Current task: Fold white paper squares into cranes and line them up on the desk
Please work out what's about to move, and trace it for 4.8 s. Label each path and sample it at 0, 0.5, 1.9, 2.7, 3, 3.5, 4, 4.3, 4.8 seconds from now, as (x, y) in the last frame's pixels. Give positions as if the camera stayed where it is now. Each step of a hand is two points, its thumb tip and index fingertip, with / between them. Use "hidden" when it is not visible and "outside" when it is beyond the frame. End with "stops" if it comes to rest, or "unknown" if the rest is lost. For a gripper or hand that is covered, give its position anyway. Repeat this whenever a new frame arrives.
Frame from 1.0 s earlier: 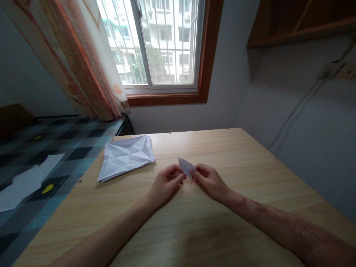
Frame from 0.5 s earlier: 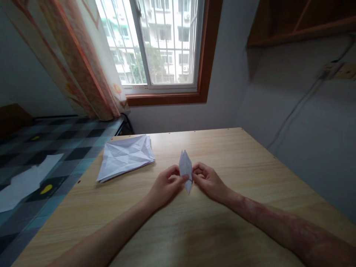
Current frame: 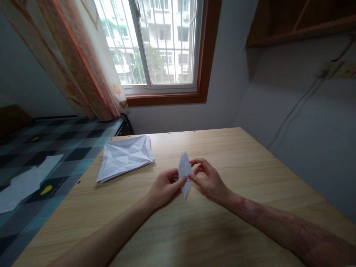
white paper crane: (185, 174) (185, 174) (185, 174) (187, 175) (183, 179) (185, 181) stops
left hand: (190, 178)/(189, 179) (191, 179)/(191, 179) (188, 176)/(189, 178) (187, 174)/(185, 183) (184, 171)/(185, 181) (187, 175)/(187, 185) (187, 178)/(187, 189) (187, 178)/(187, 188) (185, 173)/(181, 186)
right hand: (189, 175)/(191, 164) (188, 176)/(186, 176) (187, 175)/(187, 174) (188, 176)/(191, 179) (194, 169)/(191, 164) (196, 171)/(195, 165) (197, 170)/(195, 168) (197, 171)/(195, 169) (196, 168)/(199, 166)

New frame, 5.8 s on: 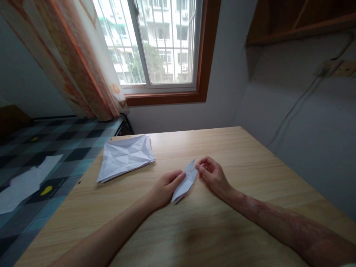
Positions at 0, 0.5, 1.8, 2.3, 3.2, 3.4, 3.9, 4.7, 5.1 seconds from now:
white paper crane: (186, 182) (186, 182) (186, 166) (190, 167) (189, 171) (187, 169) (190, 166) (223, 141) (227, 140)
left hand: (188, 174)/(182, 186) (187, 174)/(182, 186) (183, 169)/(181, 167) (182, 173)/(184, 172) (184, 175)/(184, 174) (181, 173)/(181, 173) (180, 172)/(181, 172) (181, 176)/(181, 175) (181, 176)/(181, 175)
right hand: (196, 166)/(199, 168) (196, 165)/(201, 166) (191, 171)/(197, 178) (195, 167)/(195, 171) (196, 172)/(194, 174) (197, 171)/(198, 173) (201, 164)/(200, 166) (228, 147)/(228, 146) (233, 145)/(232, 144)

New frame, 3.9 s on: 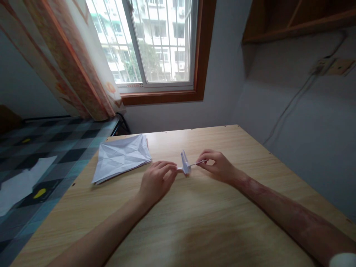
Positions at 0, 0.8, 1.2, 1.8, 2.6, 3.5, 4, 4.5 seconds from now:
white paper crane: (186, 165) (220, 139) (224, 139) stops
left hand: (177, 172)/(177, 171) (178, 175)/(178, 174) (178, 175)/(178, 174) (178, 176)/(178, 174) (178, 175)/(178, 175) (178, 176)/(178, 174) (157, 161)/(148, 142) (133, 156)/(135, 154)
right hand: (197, 163)/(197, 165) (224, 145)/(224, 144) (229, 143)/(229, 142) (226, 145)/(227, 138) (225, 143)/(226, 141) (201, 161)/(197, 153) (193, 178)/(185, 163) (193, 178)/(186, 163)

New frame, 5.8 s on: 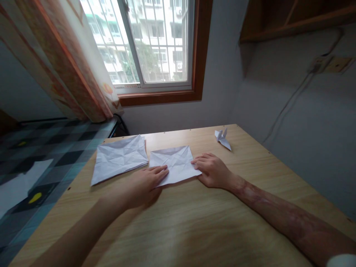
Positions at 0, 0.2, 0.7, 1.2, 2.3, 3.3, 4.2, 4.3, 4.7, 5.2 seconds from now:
creased white paper square: (172, 165) (172, 164) (177, 164) (180, 167) (180, 167) (182, 173) (177, 171) (176, 171) (176, 171) (170, 166)
left hand: (161, 184)/(171, 174) (160, 182)/(168, 182) (163, 166)/(157, 171) (173, 182)/(181, 169) (166, 167)/(165, 172) (179, 195)/(187, 173) (183, 203)/(187, 176) (183, 203)/(188, 176) (183, 193)/(184, 178) (184, 189)/(174, 175)
right hand: (197, 175)/(193, 172) (197, 172)/(193, 171) (199, 162)/(200, 159) (194, 174)/(185, 163) (196, 166)/(194, 166) (195, 173)/(183, 163) (188, 186)/(179, 165) (185, 183)/(178, 163) (184, 175)/(176, 162) (189, 172)/(181, 169)

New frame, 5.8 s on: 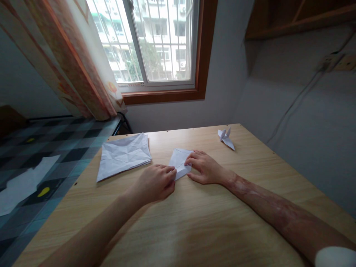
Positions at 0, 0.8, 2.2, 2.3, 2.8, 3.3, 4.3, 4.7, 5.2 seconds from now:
creased white paper square: (180, 162) (181, 160) (180, 171) (180, 171) (180, 170) (182, 168) (177, 173) (179, 174) (180, 177)
left hand: (173, 183)/(176, 181) (172, 163)/(173, 167) (173, 173)/(181, 163) (172, 173)/(180, 163) (179, 179)/(180, 164) (178, 176)/(179, 164) (168, 166)/(173, 163) (167, 175)/(174, 171) (176, 176)/(176, 175)
right hand: (189, 175)/(185, 168) (192, 158)/(194, 157) (187, 179)/(177, 167) (186, 180)/(176, 163) (190, 182)/(180, 166) (196, 176)/(190, 172) (187, 167)/(182, 162) (189, 171)/(181, 170) (186, 178)/(183, 173)

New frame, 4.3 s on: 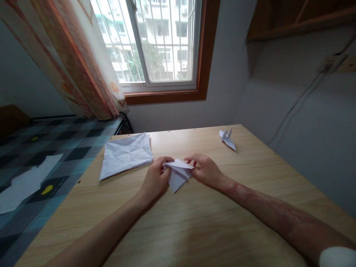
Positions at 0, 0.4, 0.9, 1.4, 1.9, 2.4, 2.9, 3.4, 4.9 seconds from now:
creased white paper square: (179, 173) (180, 173) (181, 176) (184, 171) stops
left hand: (169, 165)/(175, 163) (169, 174)/(176, 170) (178, 176)/(178, 174) (180, 179)/(181, 171) (175, 176)/(183, 178) (178, 175)/(181, 174) (178, 176)/(183, 176) (174, 171)/(179, 169) (175, 171)/(180, 164)
right hand: (189, 167)/(184, 162) (191, 171)/(183, 170) (187, 177)/(185, 173) (189, 172)/(194, 174) (189, 169)/(187, 162) (188, 169)/(188, 161) (189, 167)/(193, 165) (191, 169)/(180, 168) (194, 175)/(190, 177)

